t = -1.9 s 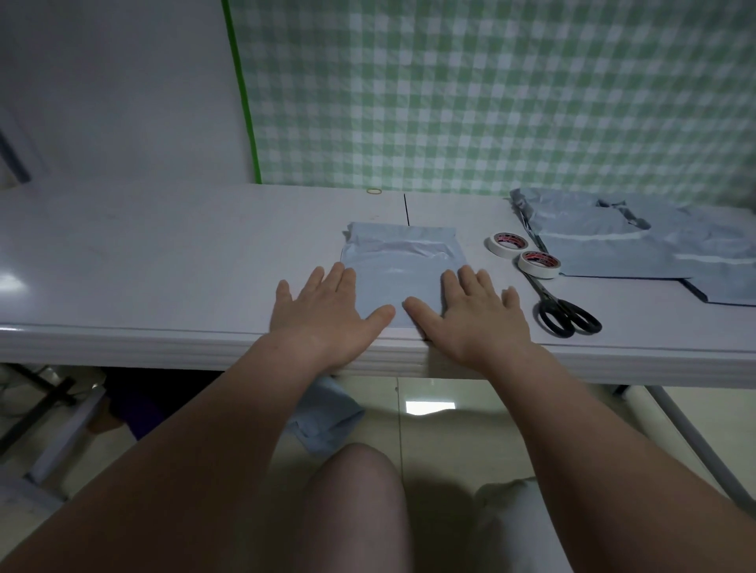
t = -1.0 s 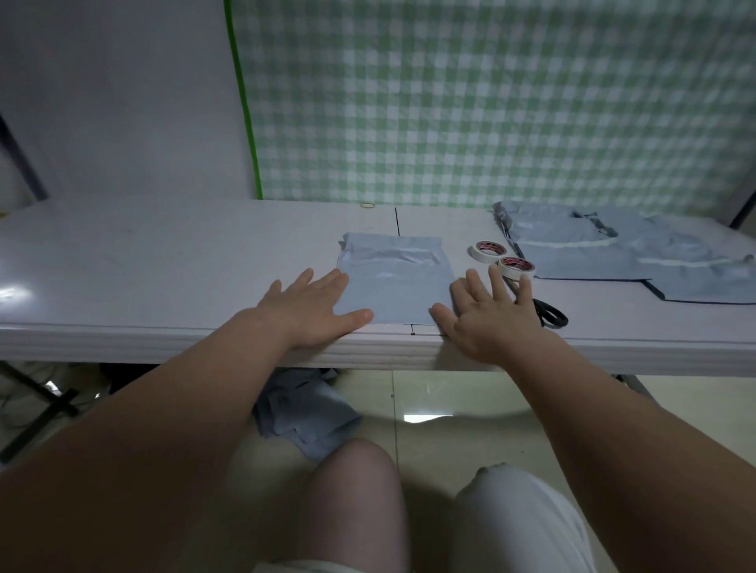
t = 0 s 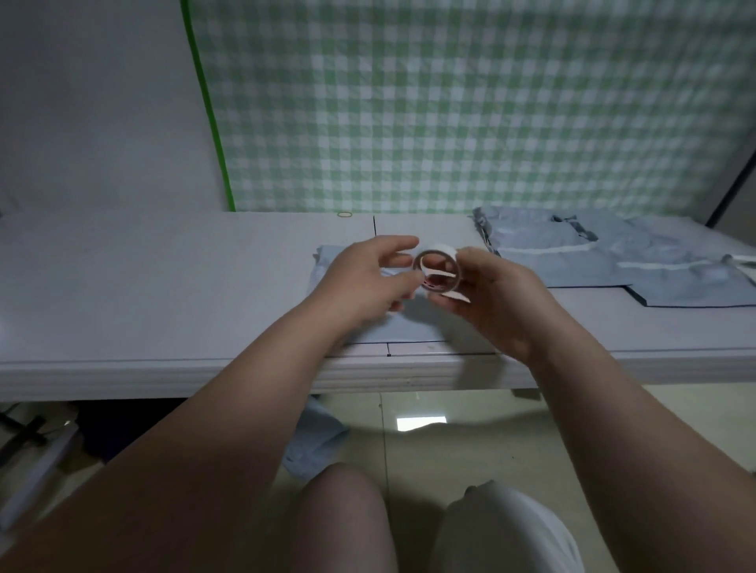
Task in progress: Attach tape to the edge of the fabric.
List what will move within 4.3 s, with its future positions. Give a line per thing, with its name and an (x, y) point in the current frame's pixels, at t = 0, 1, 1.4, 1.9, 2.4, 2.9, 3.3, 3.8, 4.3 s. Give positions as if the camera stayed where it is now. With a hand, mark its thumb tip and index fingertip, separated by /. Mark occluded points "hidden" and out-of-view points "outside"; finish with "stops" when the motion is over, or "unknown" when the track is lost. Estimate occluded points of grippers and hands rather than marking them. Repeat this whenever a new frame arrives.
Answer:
white tape roll with red core: (437, 269) (397, 283) (393, 280) (373, 243) (354, 253) (358, 271) (353, 268) (342, 268) (343, 272)
left hand: (417, 272)/(416, 239) (381, 276)/(395, 268) (377, 265)/(381, 275) (314, 238)/(322, 241) (312, 255)/(304, 266) (316, 272)/(318, 287) (316, 269)/(307, 286) (308, 277)/(303, 288) (315, 279)/(301, 292)
right hand: (449, 260)/(432, 263) (403, 288)/(406, 300) (393, 274)/(404, 296) (353, 243)/(386, 250) (336, 231)/(352, 247) (337, 254)/(353, 265) (336, 253)/(349, 263) (325, 262)/(342, 268) (324, 267)/(340, 271)

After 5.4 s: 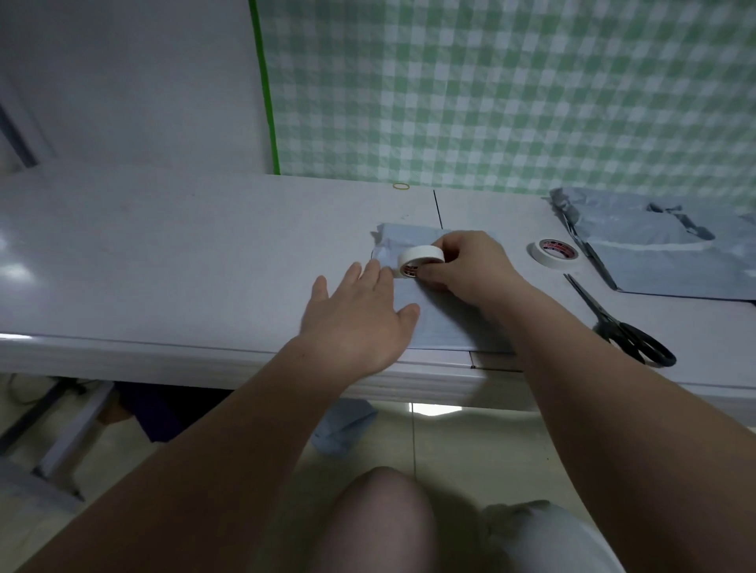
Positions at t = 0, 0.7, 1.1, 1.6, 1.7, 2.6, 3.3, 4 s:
white tape roll with red core: (421, 261) (422, 254) (436, 256) (448, 261) (450, 261) (444, 263) (445, 262) (454, 260)
left hand: (411, 297)/(389, 261) (423, 298)/(391, 257) (424, 298)/(389, 258) (423, 298)/(388, 258) (423, 298)/(388, 258) (449, 296)/(423, 264) (454, 298)/(422, 255) (460, 302)/(421, 261)
right hand: (414, 271)/(419, 265) (433, 247)/(421, 246) (456, 248)/(435, 245) (471, 248)/(453, 244) (474, 250)/(457, 244) (460, 266)/(434, 224) (464, 261)/(436, 217) (481, 249)/(451, 221)

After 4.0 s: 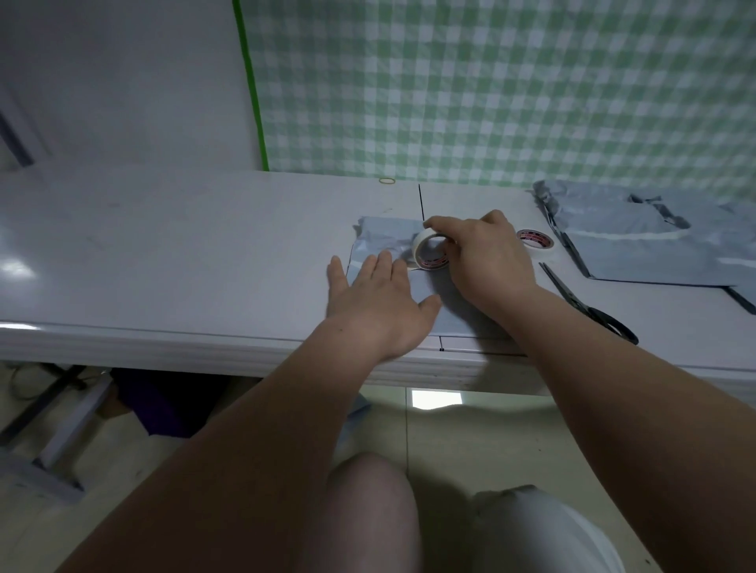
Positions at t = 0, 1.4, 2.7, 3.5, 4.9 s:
white tape roll with red core: (431, 249) (453, 254) (458, 252) (480, 255) (476, 256)
left hand: (434, 290)/(400, 251) (446, 286)/(426, 258) (462, 290)/(425, 250) (462, 289)/(441, 251) (417, 282)/(392, 249)
right hand: (456, 238)/(427, 212) (473, 254)/(463, 236) (482, 247)/(459, 218) (510, 237)/(470, 222) (497, 267)/(482, 253)

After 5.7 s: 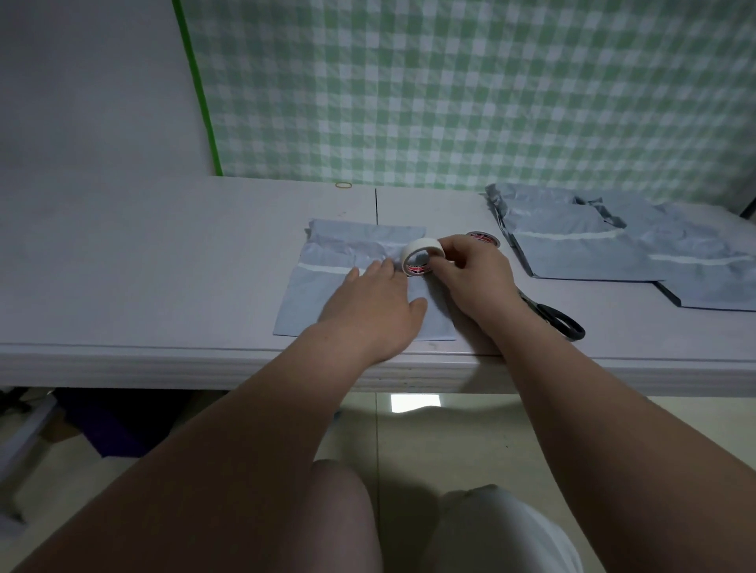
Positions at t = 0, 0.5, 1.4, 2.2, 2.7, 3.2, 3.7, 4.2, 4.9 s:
light blue-gray fabric piece: (366, 274) (366, 274) (366, 274) (366, 274) (366, 274) (365, 296) (374, 296) (370, 303) (370, 303)
white tape roll with red core: (422, 258) (440, 251) (454, 258) (455, 258) (463, 259) (449, 268) (461, 275) (444, 272) (425, 261)
black-handled scissors: (547, 314) (547, 314) (547, 314) (547, 314) (547, 314) (547, 314) (547, 314) (547, 314) (510, 308)
left hand: (421, 290)/(404, 257) (420, 291)/(402, 258) (419, 291)/(427, 264) (429, 294)/(419, 258) (427, 295)/(415, 258) (423, 311)/(416, 274) (379, 314)/(374, 287) (433, 263)/(439, 272) (413, 256)/(419, 269)
right hand: (430, 255)/(424, 251) (460, 240)/(442, 226) (476, 236)/(458, 229) (485, 246)/(459, 226) (495, 250)/(466, 228) (450, 276)/(448, 237) (489, 286)/(465, 230) (517, 268)/(505, 262) (546, 320)/(546, 316)

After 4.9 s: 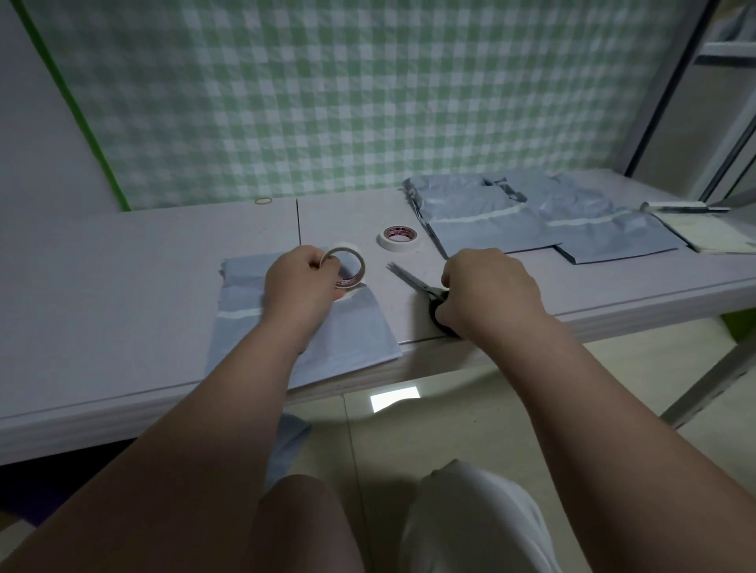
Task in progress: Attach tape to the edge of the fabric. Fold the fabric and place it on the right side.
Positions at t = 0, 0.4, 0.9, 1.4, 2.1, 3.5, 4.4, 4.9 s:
light blue-gray fabric piece: (298, 317) (298, 317) (298, 317) (298, 317) (298, 317) (293, 311) (297, 312) (303, 250)
white tape roll with red core: (343, 265) (337, 271) (338, 273) (337, 273) (337, 272) hidden (163, 313) (163, 313)
black-handled scissors: (432, 294) (403, 310) (399, 323) (393, 314) (395, 312) (430, 289) stops
left hand: (330, 261)/(338, 273) (321, 265)/(324, 275) (322, 265)/(327, 276) (319, 263)/(323, 278) (319, 263)/(325, 280) (174, 310)/(166, 299) (253, 301)/(237, 269) (243, 254)/(252, 257)
right hand: (457, 300)/(455, 296) (395, 289)/(402, 325) (391, 295)/(396, 327) (381, 289)/(390, 316) (379, 289)/(390, 315) (280, 314)/(295, 292) (350, 281)/(348, 273) (337, 247)/(339, 235)

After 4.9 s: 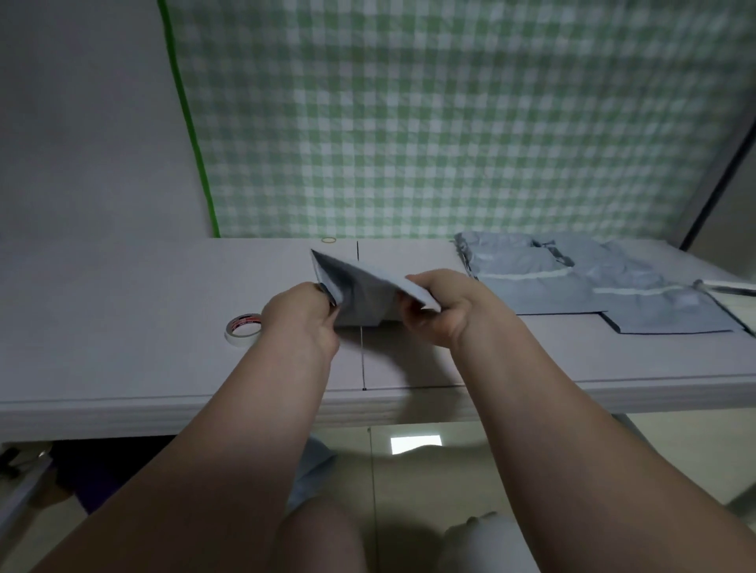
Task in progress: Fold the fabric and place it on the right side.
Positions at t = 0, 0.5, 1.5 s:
light blue-gray fabric piece: (369, 291) (482, 226) (555, 319)
left hand: (318, 288)/(323, 291) (431, 236)/(431, 227) (520, 300)/(517, 305)
right hand: (398, 292)/(403, 283) (519, 240)/(498, 222) (589, 300)/(584, 299)

